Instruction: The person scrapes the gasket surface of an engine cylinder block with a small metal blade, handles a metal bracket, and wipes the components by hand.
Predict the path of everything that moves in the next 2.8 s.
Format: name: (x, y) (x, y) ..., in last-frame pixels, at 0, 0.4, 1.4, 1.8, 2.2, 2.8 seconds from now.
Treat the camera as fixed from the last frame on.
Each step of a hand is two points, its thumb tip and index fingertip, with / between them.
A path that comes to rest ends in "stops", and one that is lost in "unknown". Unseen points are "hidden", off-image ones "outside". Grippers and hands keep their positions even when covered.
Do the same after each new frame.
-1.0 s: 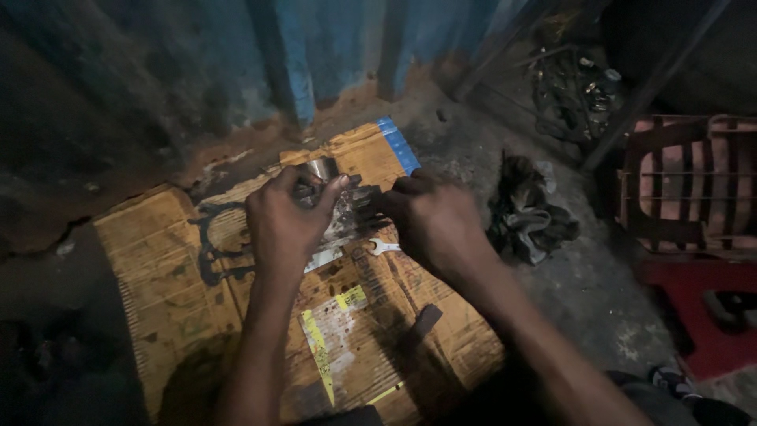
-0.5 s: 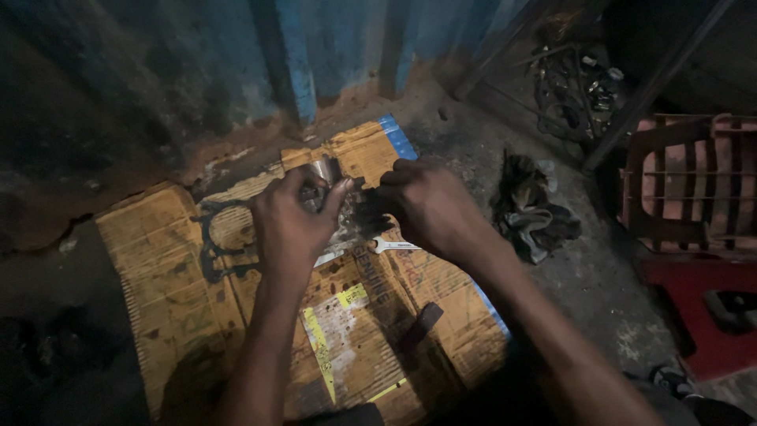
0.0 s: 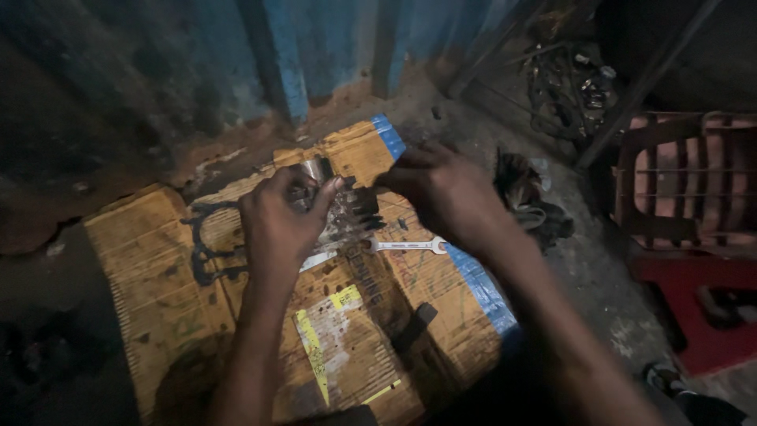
small metal blade: (371, 189) (361, 198) (344, 205) (347, 204) (351, 204) (351, 199)
right hand: (405, 193)/(381, 187) (375, 210)/(359, 210) (371, 212)/(351, 201) (372, 220)/(353, 212) (370, 225)/(352, 218) (370, 213)/(357, 199)

